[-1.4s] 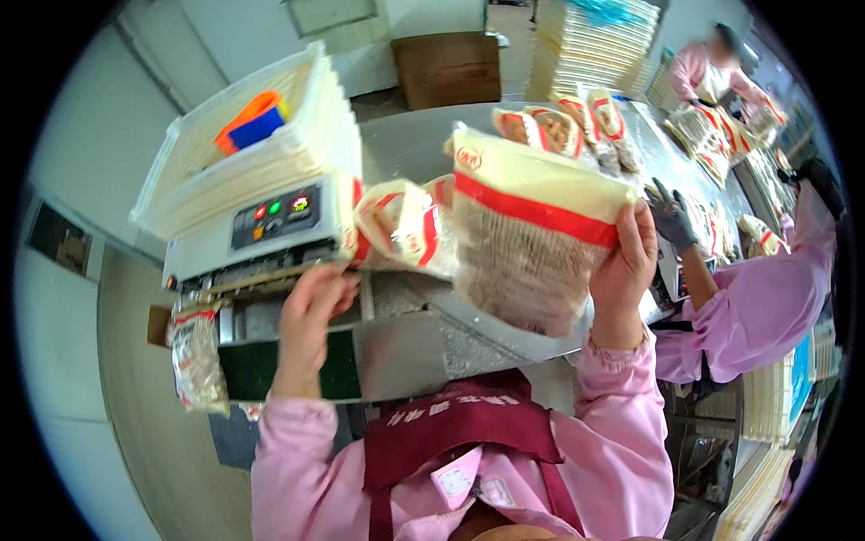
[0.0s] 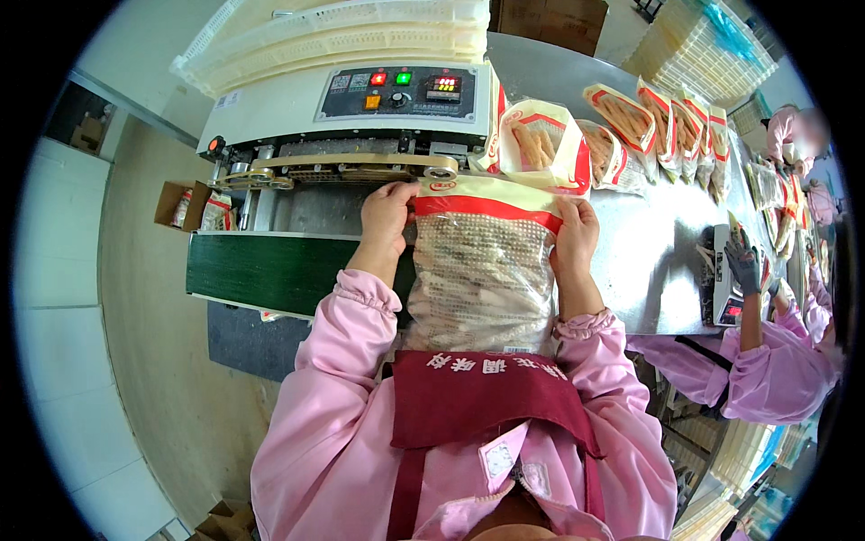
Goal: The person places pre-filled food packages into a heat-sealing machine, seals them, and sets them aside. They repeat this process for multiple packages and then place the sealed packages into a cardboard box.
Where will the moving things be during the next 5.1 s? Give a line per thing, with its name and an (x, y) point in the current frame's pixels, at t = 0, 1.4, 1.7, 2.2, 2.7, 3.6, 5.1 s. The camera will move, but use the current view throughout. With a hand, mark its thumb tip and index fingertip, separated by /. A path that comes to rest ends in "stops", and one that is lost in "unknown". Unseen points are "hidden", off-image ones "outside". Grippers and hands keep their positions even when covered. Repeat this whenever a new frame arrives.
cream and red bag of chicken strips: (484, 264) (228, 242) (228, 242) (228, 242) (228, 242) hidden hidden
cream and red bag of chicken strips: (719, 151) (728, 141) (767, 156) (820, 225) (640, 261) (527, 250) (165, 235)
left hand: (415, 185)/(416, 187) (247, 345)/(251, 344) (263, 280)/(269, 282) (531, 180)/(522, 140) (503, 227)/(502, 194) (449, 174)/(453, 177) (235, 249)/(236, 246)
right hand: (565, 196)/(560, 200) (707, 149)/(707, 151) (740, 133)/(740, 137) (752, 158)/(740, 150) (666, 207)/(657, 200) (596, 223)/(585, 222) (661, 160)/(671, 166)

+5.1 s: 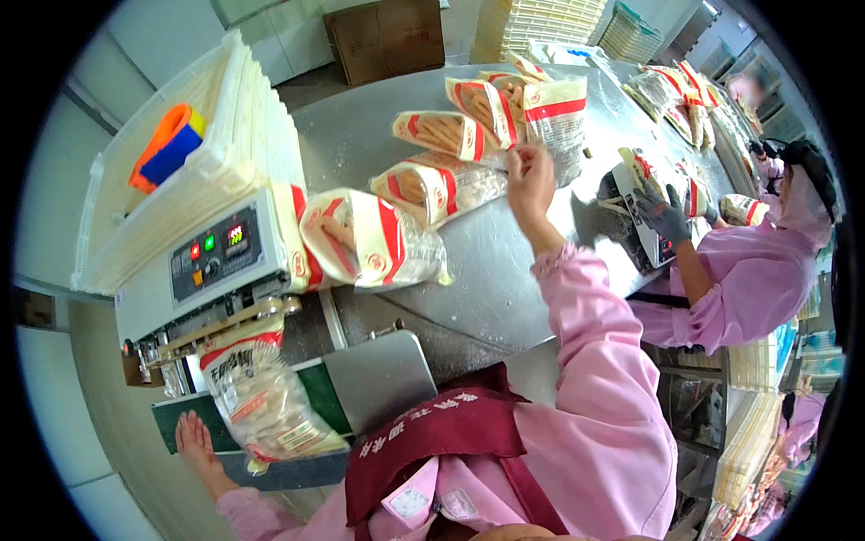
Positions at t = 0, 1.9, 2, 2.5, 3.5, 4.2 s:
cream and red bag of chicken strips: (556, 126) (355, 352) (341, 363) (291, 382) (195, 382) (195, 382)
cream and red bag of chicken strips: hidden (528, 275) (528, 275) (528, 275) (599, 160) (359, 350)
left hand: (184, 417)/(186, 411) (269, 306)/(277, 303) (259, 311)/(267, 308) (222, 330)/(226, 322) (216, 372)/(215, 360) (269, 311)/(270, 294)
right hand: (509, 154)/(524, 152) (401, 256)/(397, 263) (385, 260)/(382, 265) (345, 280)/(344, 288) (570, 144)/(569, 148) (417, 279)/(412, 276)

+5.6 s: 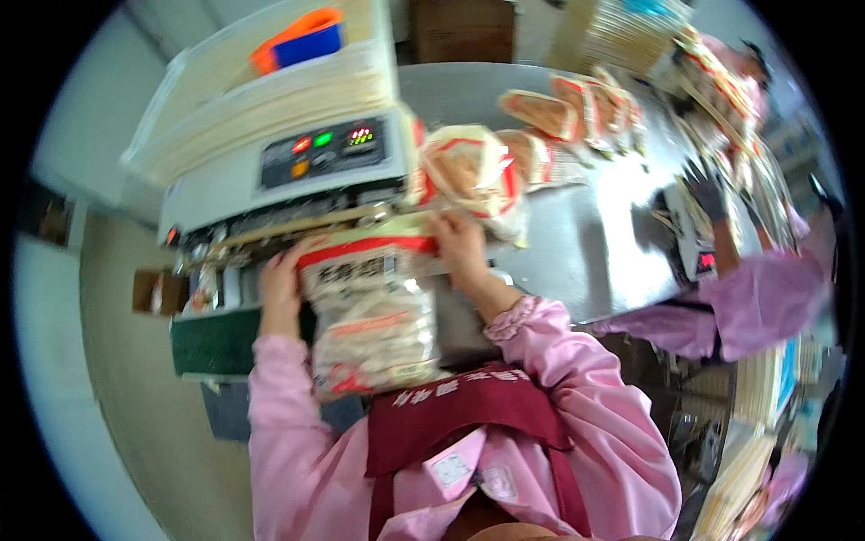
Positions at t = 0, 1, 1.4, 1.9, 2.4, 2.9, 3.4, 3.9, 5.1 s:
cream and red bag of chicken strips: (372, 304) (190, 333) (190, 333) (190, 333) (190, 333) hidden hidden hidden hidden
cream and red bag of chicken strips: (624, 111) (621, 99) (656, 139) (485, 305) (463, 298) (387, 302) (365, 263) stops
cream and red bag of chicken strips: (607, 111) (607, 111) (607, 111) (607, 111) (607, 111) (607, 111) (607, 111) (602, 108) (433, 295)
left hand: (298, 245)/(298, 244) (214, 386)/(232, 397) (296, 261)/(296, 258) (402, 224)/(407, 219) (386, 224)/(386, 225) (325, 235)/(326, 235) (220, 292)/(216, 286) (204, 361)/(201, 357) (368, 213)/(377, 216)
right hand: (435, 219)/(430, 226) (626, 112)/(626, 114) (702, 124)/(696, 124) (581, 227)/(565, 222) (529, 206)/(521, 211) (462, 204)/(459, 211) (483, 199)/(472, 205) (598, 124)/(602, 116) (537, 210)/(525, 203)

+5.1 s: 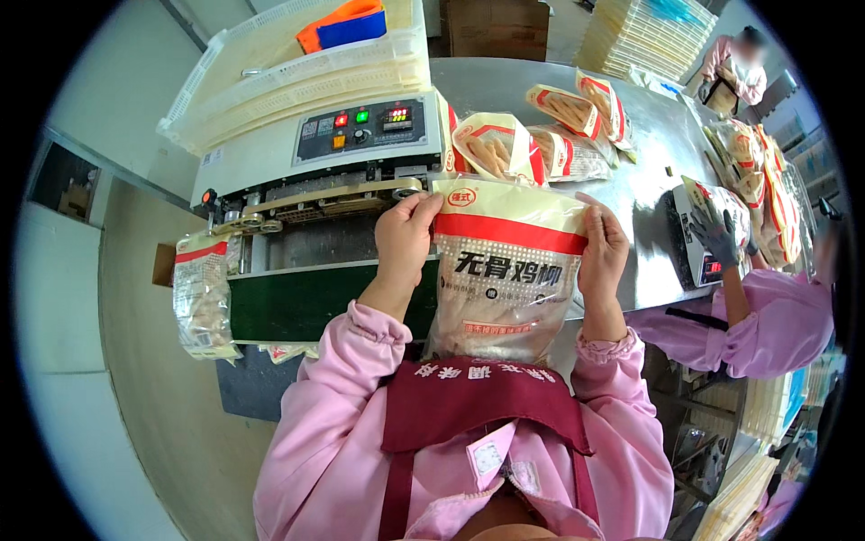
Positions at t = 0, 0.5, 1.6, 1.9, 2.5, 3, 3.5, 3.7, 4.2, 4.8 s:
cream and red bag of chicken strips: (506, 277) (501, 279) (406, 291) (201, 300) (201, 300) (201, 300) (201, 300) (201, 300) hidden hidden
cream and red bag of chicken strips: (719, 216) (719, 216) (719, 216) (719, 216) (719, 216) (624, 152) (637, 169) (598, 213) (521, 270) (487, 281)
left hand: (437, 195)/(443, 199) (436, 205)/(444, 212) (325, 230)/(327, 230) (225, 309)/(226, 304) (227, 374)/(222, 369) (250, 354)/(246, 346) (320, 277)/(320, 269) (415, 225)/(415, 201) (457, 201)/(455, 199) (416, 213)/(414, 217)
right hand: (593, 208)/(581, 201) (582, 207)/(571, 207) (485, 200)/(479, 199) (602, 179)/(608, 169) (581, 177)/(588, 158) (596, 144)/(623, 135) (686, 173)/(681, 181) (696, 203)/(687, 191) (605, 213)/(596, 206) (553, 207)/(546, 213)

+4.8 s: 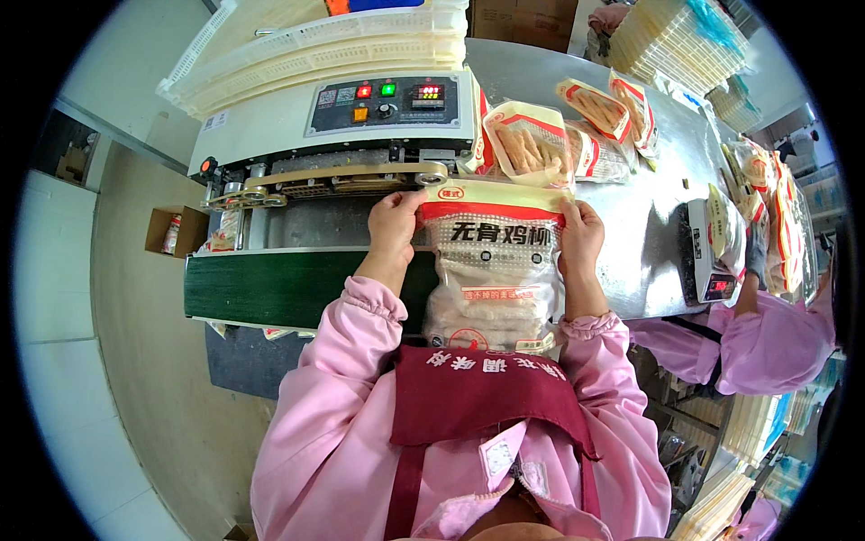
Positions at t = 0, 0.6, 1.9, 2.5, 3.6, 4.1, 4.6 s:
cream and red bag of chicken strips: (493, 268) (437, 259) (257, 262) (257, 262) hidden hidden hidden
cream and red bag of chicken strips: (635, 115) (635, 115) (662, 215) (505, 260) (434, 272) (335, 281) (335, 281)
cream and red bag of chicken strips: (597, 112) (597, 112) (597, 112) (597, 112) (597, 112) (606, 119) (611, 90)
left hand: (423, 192)/(421, 196) (348, 195)/(348, 195) (377, 224)/(376, 209) (457, 188)/(455, 187) (360, 192)/(357, 192) (216, 284)/(212, 281) (241, 279)/(236, 273)
right hand: (566, 200)/(558, 205) (494, 187)/(493, 197) (727, 195)/(718, 205) (599, 207)/(586, 204) (501, 178)/(498, 186) (606, 147)/(617, 140) (639, 108)/(640, 112)

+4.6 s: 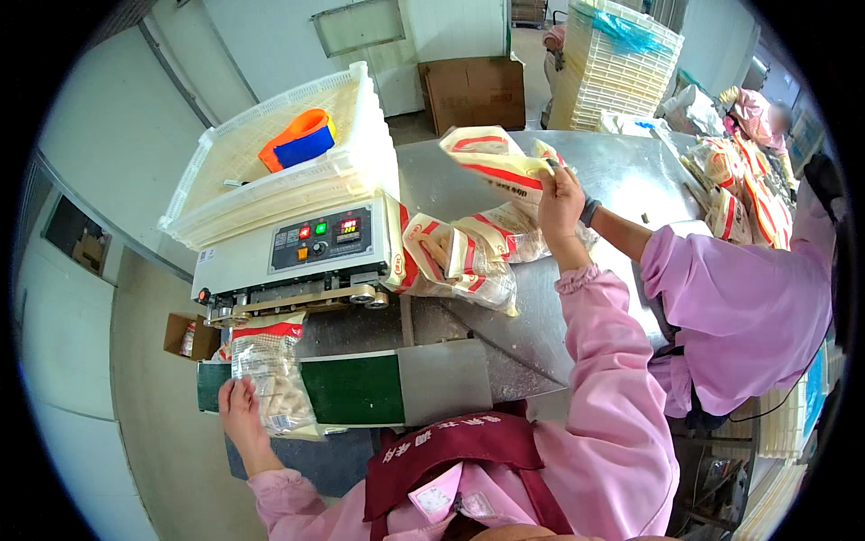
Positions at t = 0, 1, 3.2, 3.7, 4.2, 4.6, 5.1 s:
cream and red bag of chicken strips: (503, 169) (432, 363) (193, 373) (193, 373) (193, 373) (193, 373) hidden
cream and red bag of chicken strips: (551, 160) (551, 160) (520, 302) (375, 372) (393, 368) (362, 370) (317, 361)
left hand: (237, 384)/(234, 379) (391, 295)/(397, 295) (359, 302)/(370, 279) (368, 289)/(375, 290) (373, 299)/(377, 301) (342, 309)/(346, 309) (273, 336)/(274, 330)
right hand: (544, 170)/(548, 173) (524, 285)/(516, 288) (638, 244)/(623, 230) (512, 284)/(504, 280) (491, 278)/(486, 287) (461, 278)/(458, 279) (469, 296)/(464, 300)

